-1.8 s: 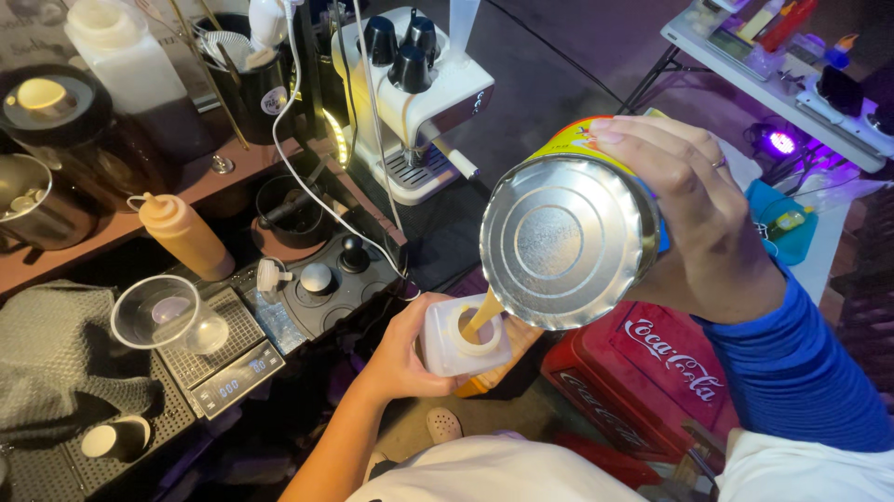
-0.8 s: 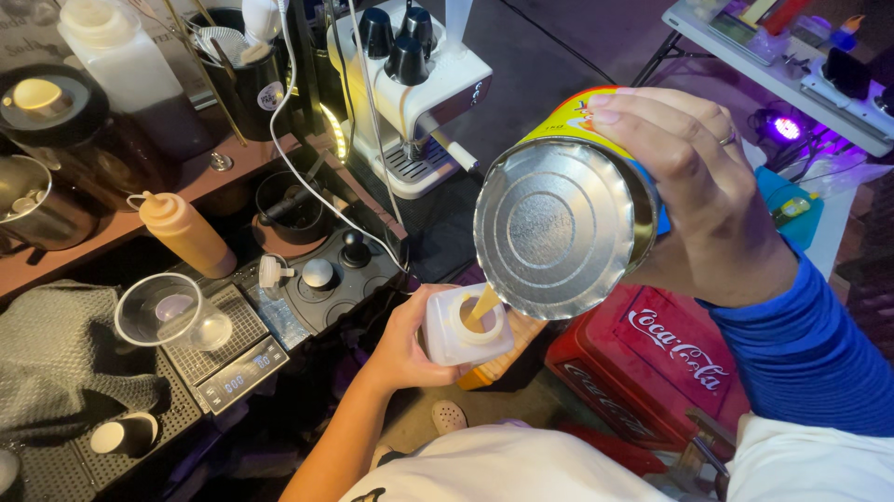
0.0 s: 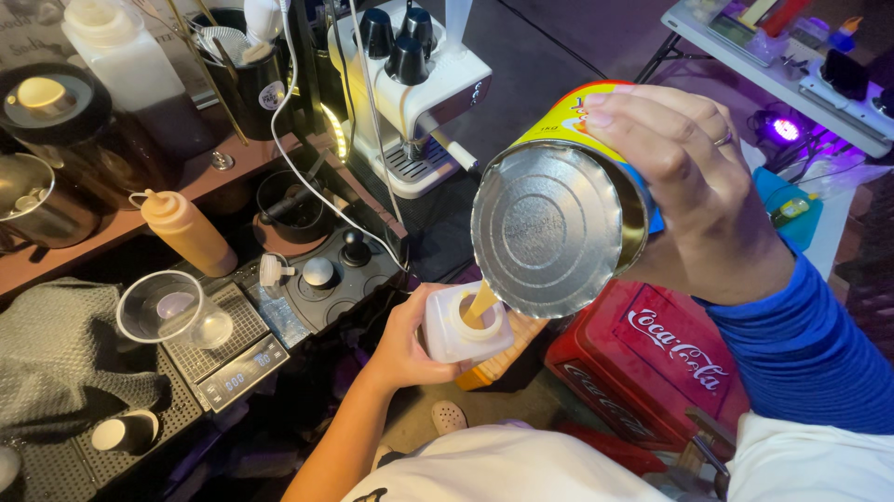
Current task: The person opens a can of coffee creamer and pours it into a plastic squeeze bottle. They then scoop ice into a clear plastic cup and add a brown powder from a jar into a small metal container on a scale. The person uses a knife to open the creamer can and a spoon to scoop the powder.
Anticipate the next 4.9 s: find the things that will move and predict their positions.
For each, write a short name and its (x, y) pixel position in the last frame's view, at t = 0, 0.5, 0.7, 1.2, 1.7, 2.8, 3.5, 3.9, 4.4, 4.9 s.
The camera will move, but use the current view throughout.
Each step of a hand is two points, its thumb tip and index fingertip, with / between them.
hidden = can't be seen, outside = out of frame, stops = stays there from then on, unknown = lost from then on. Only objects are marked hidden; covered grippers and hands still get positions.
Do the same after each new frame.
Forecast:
yellow and blue creamer can: (570, 199) (569, 198) (569, 194) (564, 190) (564, 190) (566, 182) (565, 178) (565, 175) (566, 171) (572, 168)
right hand: (587, 165)/(596, 123) (595, 156)/(590, 123) (594, 156)/(600, 126) (564, 184)/(594, 124) (575, 167)/(589, 124) (587, 151)/(588, 125) (572, 199)/(577, 133) (568, 195)/(575, 133) (572, 203)/(573, 139) (574, 196)/(578, 146)

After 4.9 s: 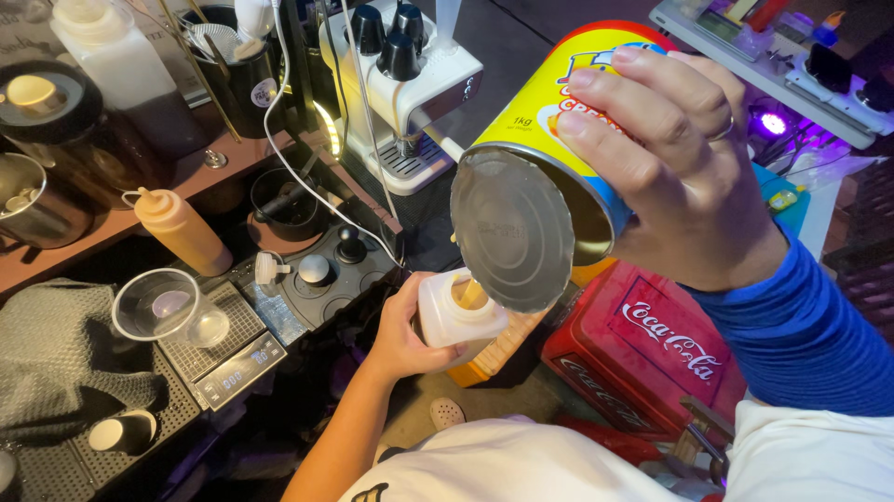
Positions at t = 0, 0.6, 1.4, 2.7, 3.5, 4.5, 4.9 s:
yellow and blue creamer can: (563, 151) (557, 146) (548, 137) (539, 141) (527, 149) (475, 188) (466, 190)
white square squeeze bottle: (460, 311) (454, 310) (443, 304) (437, 306) (428, 312) (407, 331) (402, 334)
left hand: (459, 347)/(452, 284) (451, 346)/(443, 284) (447, 335)/(435, 275) (442, 335)/(432, 274) (434, 340)/(422, 277) (411, 364)/(396, 299) (404, 367)/(391, 301)
right hand: (565, 180)/(568, 126) (555, 185)/(565, 137) (550, 170)/(541, 146) (572, 175)/(511, 170) (572, 185)/(500, 206) (509, 225)/(404, 258) (503, 223)/(396, 263)

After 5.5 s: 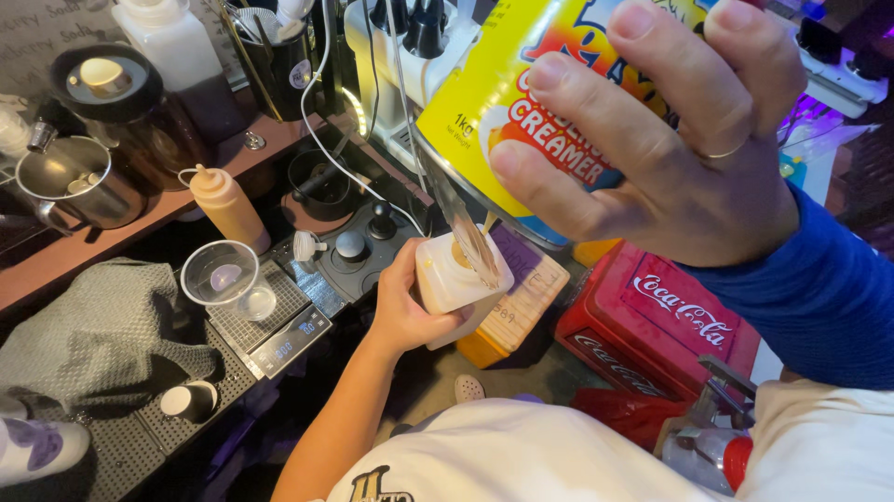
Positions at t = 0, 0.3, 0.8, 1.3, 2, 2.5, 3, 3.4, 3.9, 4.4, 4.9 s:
yellow and blue creamer can: (559, 100) (556, 104) (533, 157) (563, 140) (585, 138) (515, 153) (500, 156) stops
white square squeeze bottle: (461, 279) (459, 274) (472, 255) (498, 220) (497, 206) (460, 230) (438, 249) (466, 218) (488, 190) stops
black cloth: hidden hidden hidden hidden (517, 109) (517, 109) (517, 109) (517, 109) (542, 126) (481, 87) (525, 154)
left hand: (466, 309)/(449, 252) (468, 301)/(448, 243) (486, 280)/(463, 227) (511, 239)/(485, 192) (515, 224)/(482, 183) (486, 238)/(439, 219) (466, 255)/(418, 243) (491, 226)/(444, 210) (505, 208)/(467, 174) (489, 213)/(469, 177) (496, 215)/(456, 171)
right hand: (599, 151)/(535, 159) (583, 146)/(541, 131) (530, 208)/(539, 96) (577, 172)/(554, 99) (595, 93)/(534, 142) (507, 174)/(524, 141) (508, 201)/(515, 196) (530, 203)/(517, 190) (544, 189)/(533, 172) (498, 156)/(472, 163) (561, 180)/(546, 159)

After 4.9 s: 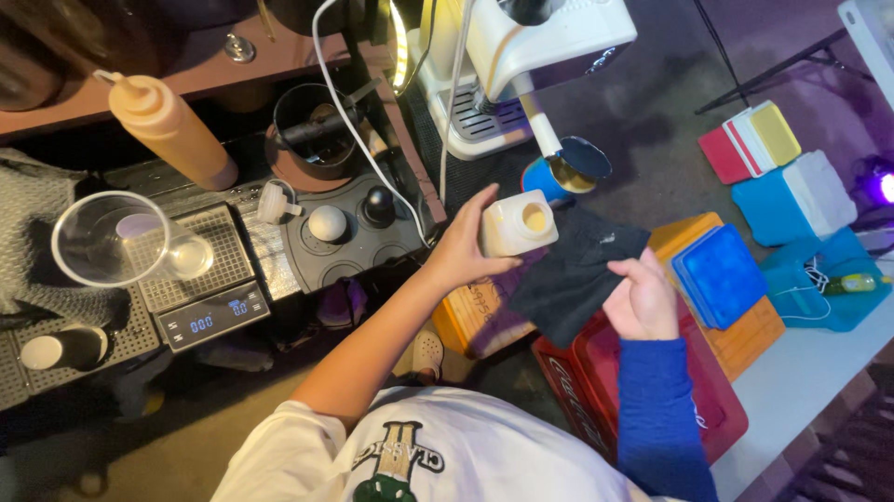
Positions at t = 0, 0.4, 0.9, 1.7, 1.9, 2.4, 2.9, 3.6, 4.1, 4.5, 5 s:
black cloth: (576, 272) (536, 313) (465, 245) (498, 284) (468, 317) (314, 397) outside outside outside outside hidden
left hand: (514, 266)/(492, 190) (474, 289)/(514, 306) (437, 259)/(433, 212) (464, 275)/(465, 242) (431, 313)/(426, 267) (264, 369)/(292, 339) outside outside outside outside outside
right hand: (613, 263)/(610, 225) (571, 306)/(568, 267) (546, 279)/(567, 244) (514, 261)/(549, 188) (550, 265)/(585, 219) (349, 342)/(317, 317) outside (192, 405)/(183, 371) (47, 501)/(9, 487) outside outside

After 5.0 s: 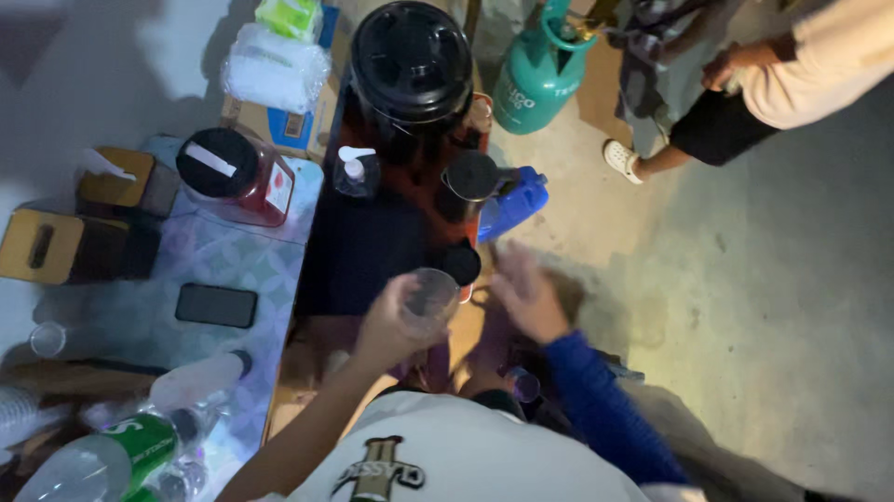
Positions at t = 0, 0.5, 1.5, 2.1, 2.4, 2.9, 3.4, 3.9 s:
clear plastic measuring cup: (425, 301) (380, 275) (479, 168) (471, 166) stops
left hand: (445, 331)/(416, 277) (416, 289)/(364, 262) (484, 151)/(474, 125) (481, 158)/(466, 154) (484, 150)/(465, 156) (495, 149)/(465, 155) (492, 147)/(466, 157) (484, 132)/(479, 149)
right hand: (495, 281)/(509, 244) (504, 188)/(503, 170) (486, 173)/(477, 144) (466, 174)/(464, 148) (469, 169)/(463, 147) stops

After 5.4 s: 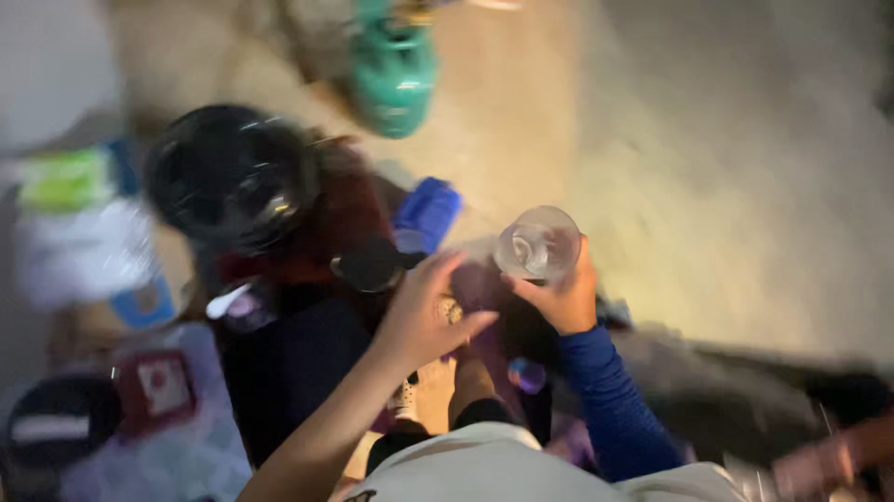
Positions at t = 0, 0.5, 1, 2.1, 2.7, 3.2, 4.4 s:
clear plastic measuring cup: (538, 245) outside outside outside outside outside outside
left hand: (485, 319)/(457, 254) outside outside outside outside outside outside
right hand: (509, 277)/(554, 232) outside outside outside outside outside outside

